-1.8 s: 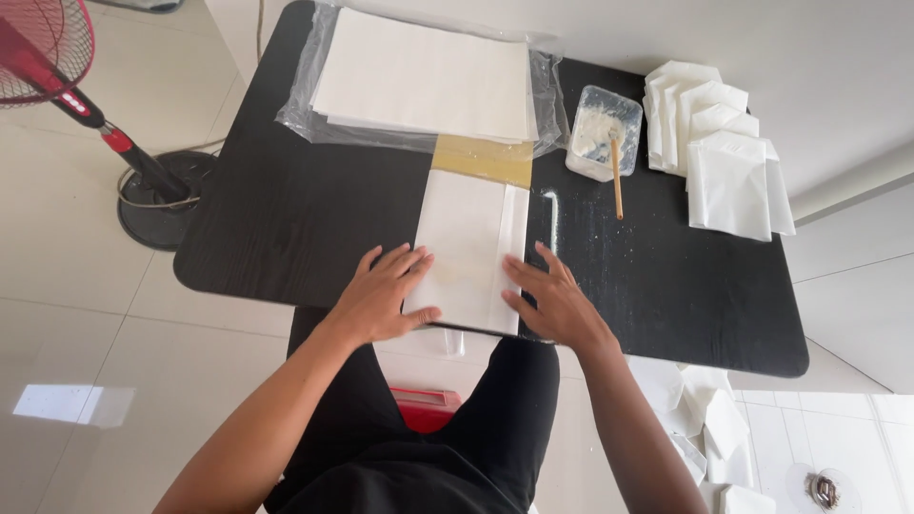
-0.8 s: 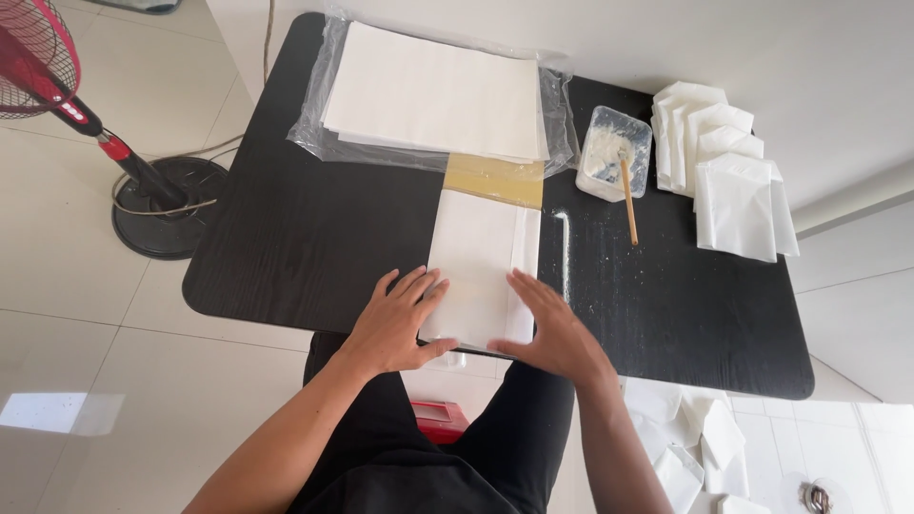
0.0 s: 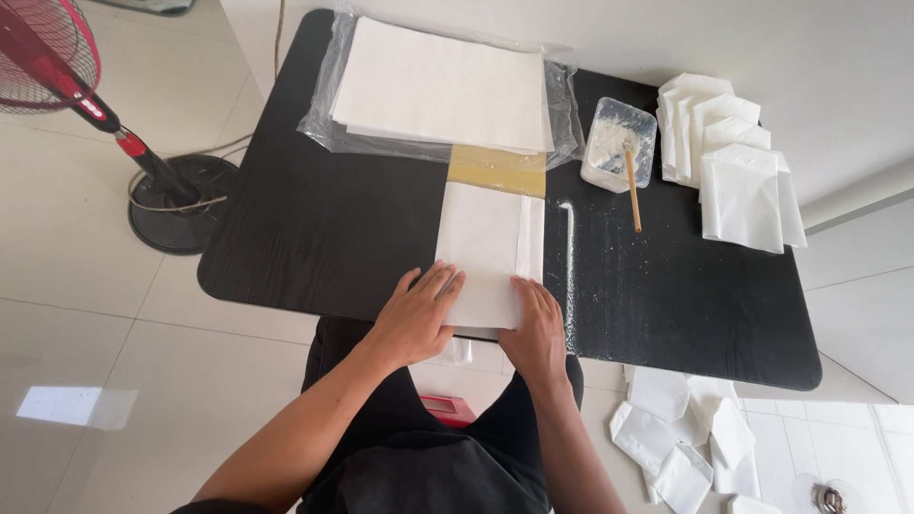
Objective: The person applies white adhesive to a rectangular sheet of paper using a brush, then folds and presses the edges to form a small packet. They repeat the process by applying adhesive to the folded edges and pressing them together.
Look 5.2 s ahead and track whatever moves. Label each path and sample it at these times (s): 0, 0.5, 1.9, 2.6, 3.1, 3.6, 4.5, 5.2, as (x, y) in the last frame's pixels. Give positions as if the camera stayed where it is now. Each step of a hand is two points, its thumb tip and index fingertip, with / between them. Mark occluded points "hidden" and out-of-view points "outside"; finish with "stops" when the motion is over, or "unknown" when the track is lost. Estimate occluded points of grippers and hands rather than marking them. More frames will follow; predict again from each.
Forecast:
folded white paper packet: (488, 257) (489, 276) (486, 274) (481, 255) (484, 247) (496, 282) (489, 262) (491, 265)
left hand: (451, 328)/(463, 279) (452, 306)/(468, 281) (488, 285)/(486, 285) (521, 294)/(499, 292) (507, 279)/(499, 284) (505, 270)/(499, 278) (465, 269)/(470, 245) (502, 249)/(497, 257)
right hand: (517, 328)/(514, 282) (512, 321)/(511, 295) (516, 295)/(518, 276) (510, 313)/(524, 289) (508, 309)/(523, 285) (499, 316)/(524, 287) (510, 297)/(522, 270) (509, 292)/(520, 267)

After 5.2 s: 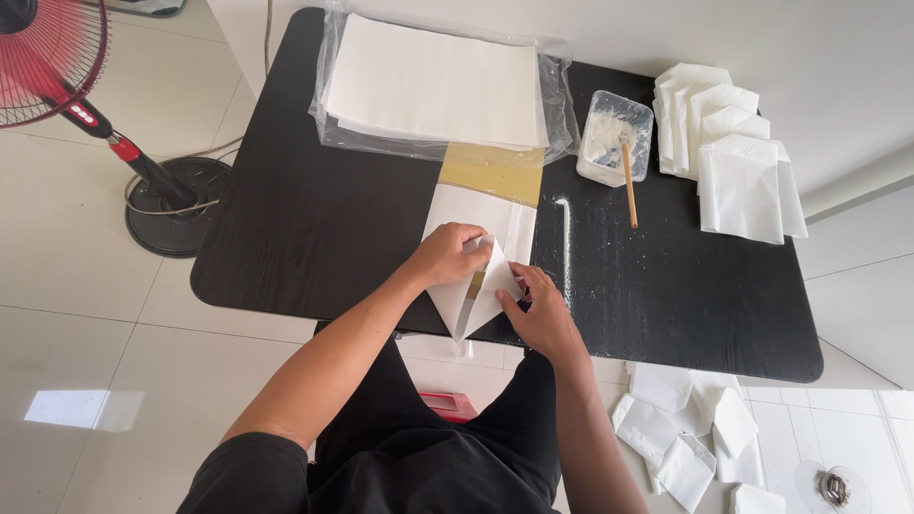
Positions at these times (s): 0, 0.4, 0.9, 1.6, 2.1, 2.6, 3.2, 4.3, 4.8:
folded white paper packet: (481, 266) (481, 259) (485, 260) (490, 260) (492, 259) (487, 260) (480, 261) (477, 276) (471, 280)
yellow template board: (491, 171) (491, 174) (496, 177) (499, 178) (504, 181) (503, 183) (501, 183) (483, 188) (471, 186)
left hand: (492, 250)/(487, 258) (455, 260)/(455, 254) (470, 281)/(484, 259) (479, 283)/(482, 249) (476, 283)/(489, 249) (477, 295)/(487, 245) (472, 332)/(469, 277) (459, 356)/(466, 309) (449, 343)/(457, 333)
right hand: (500, 294)/(510, 268) (504, 293)/(517, 259) (496, 293)/(504, 262) (502, 287)/(500, 257) (506, 286)/(502, 258) (503, 287)/(492, 255) (494, 281)/(490, 250) (453, 374)/(483, 301) (487, 345)/(476, 335)

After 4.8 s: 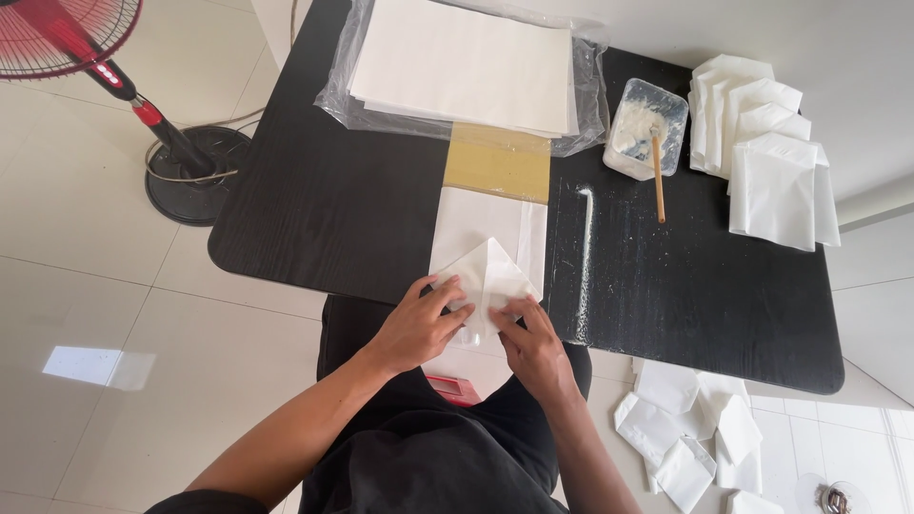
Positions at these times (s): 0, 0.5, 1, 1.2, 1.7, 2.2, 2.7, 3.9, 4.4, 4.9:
folded white paper packet: (488, 260) (488, 258) (495, 257) (496, 256) (498, 255) (495, 261) (493, 260) (503, 239) (503, 231) (508, 239)
yellow template board: (497, 161) (497, 164) (504, 165) (504, 166) (508, 161) (506, 164) (502, 163) (529, 148) (542, 131) (539, 130)
wooden glue brush: (657, 176) (657, 176) (657, 176) (657, 176) (657, 176) (657, 176) (657, 176) (678, 182) (765, 110) (763, 127)
left hand: (463, 321)/(471, 311) (465, 314)/(473, 307) (483, 294)/(469, 276) (486, 285)/(468, 260) (477, 269)/(478, 262) (462, 294)/(484, 295) (461, 294)/(491, 307) (504, 304)/(499, 256) (488, 266)/(493, 239) (509, 246)/(496, 243)
right hand: (501, 327)/(491, 315) (500, 320)/(504, 305) (497, 292)/(522, 275) (498, 284)/(529, 264) (514, 276)/(518, 266) (520, 309)/(502, 293) (502, 350)/(507, 286) (640, 216)/(670, 189) (749, 108)/(727, 113) (764, 127)/(736, 132)

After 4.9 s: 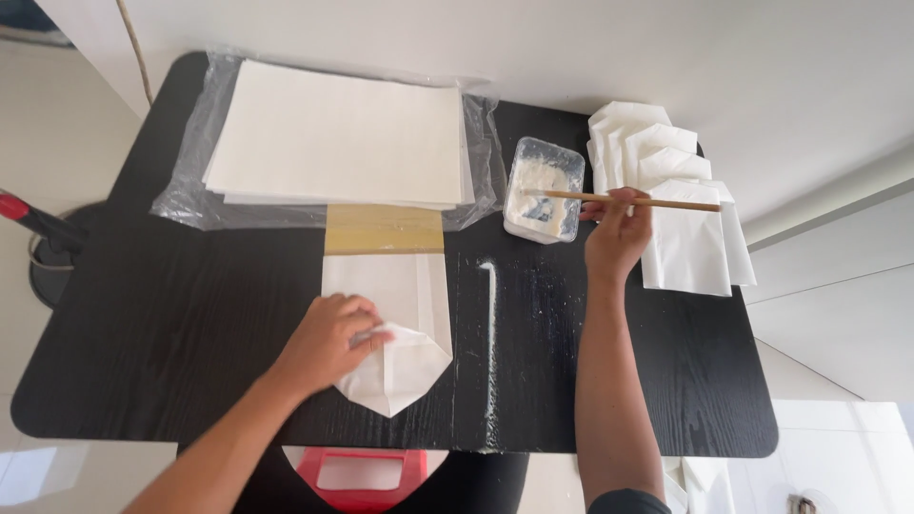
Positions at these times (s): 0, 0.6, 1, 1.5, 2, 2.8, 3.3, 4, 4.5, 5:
folded white paper packet: (393, 328) (413, 306) (417, 302) (420, 302) (420, 300) stops
yellow template board: (384, 230) (386, 215) (382, 208) stops
wooden glue brush: (621, 200) (622, 201) (538, 234) (528, 252) (553, 236) (551, 240) (535, 237) (539, 248) (535, 246) (530, 251)
left hand: (392, 338)/(381, 333) (409, 303)/(391, 298) (405, 316)/(390, 305) (399, 309)/(394, 306) (397, 303)/(395, 306) (397, 300)/(397, 302) (396, 298)/(397, 298) (393, 304)/(393, 299) (393, 307)/(390, 300) (390, 313)/(384, 308)
right hand: (632, 191)/(610, 195) (639, 192)/(631, 186) (526, 246)/(519, 250) (504, 266)/(505, 264) (530, 244)/(533, 225) (505, 249)/(509, 249) (491, 251)/(496, 252) (493, 254)/(498, 255) (493, 254)/(493, 255) (490, 259)/(491, 258)

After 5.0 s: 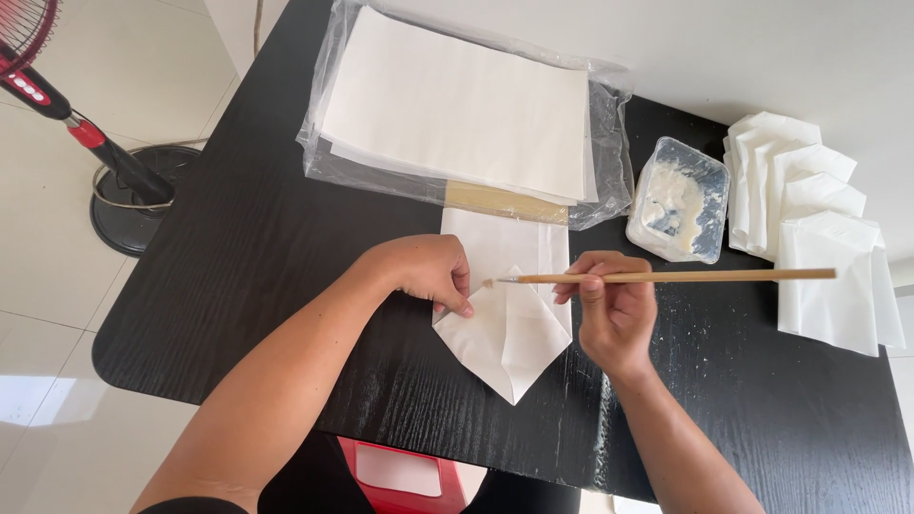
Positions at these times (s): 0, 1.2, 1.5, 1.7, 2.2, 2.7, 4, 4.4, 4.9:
wooden glue brush: (663, 277) (715, 271) (673, 269) (687, 277) (681, 278) (703, 276) (722, 258) (677, 273) (729, 263)
right hand: (593, 275)/(592, 274) (659, 276)/(661, 272) (603, 279)/(608, 278) (610, 276)/(618, 277) (605, 276)/(613, 275) (625, 270)/(637, 270) (635, 281)/(656, 256) (597, 290)/(607, 278) (632, 284)/(636, 269)

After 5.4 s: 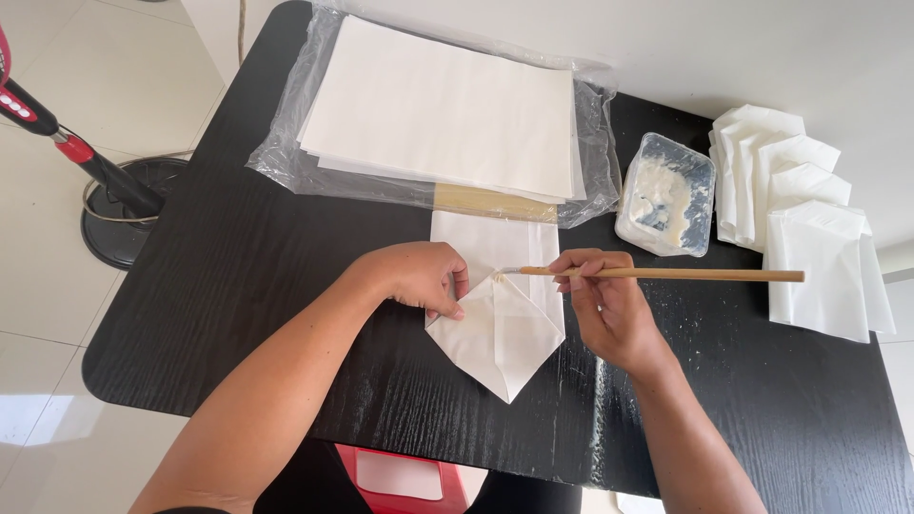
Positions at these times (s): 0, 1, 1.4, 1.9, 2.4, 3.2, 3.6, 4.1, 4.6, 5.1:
wooden glue brush: (650, 273) (706, 253) (666, 265) (655, 257) (652, 257) (658, 266) (714, 260) (634, 273) (651, 263) (695, 263)
right hand: (580, 280)/(583, 273) (617, 275)/(622, 261) (589, 274)/(595, 264) (587, 272)/(595, 263) (585, 271)/(593, 262) (586, 280)/(589, 273) (635, 273)/(638, 270) (568, 279)/(570, 275) (583, 284)/(581, 278) (614, 279)/(613, 273)

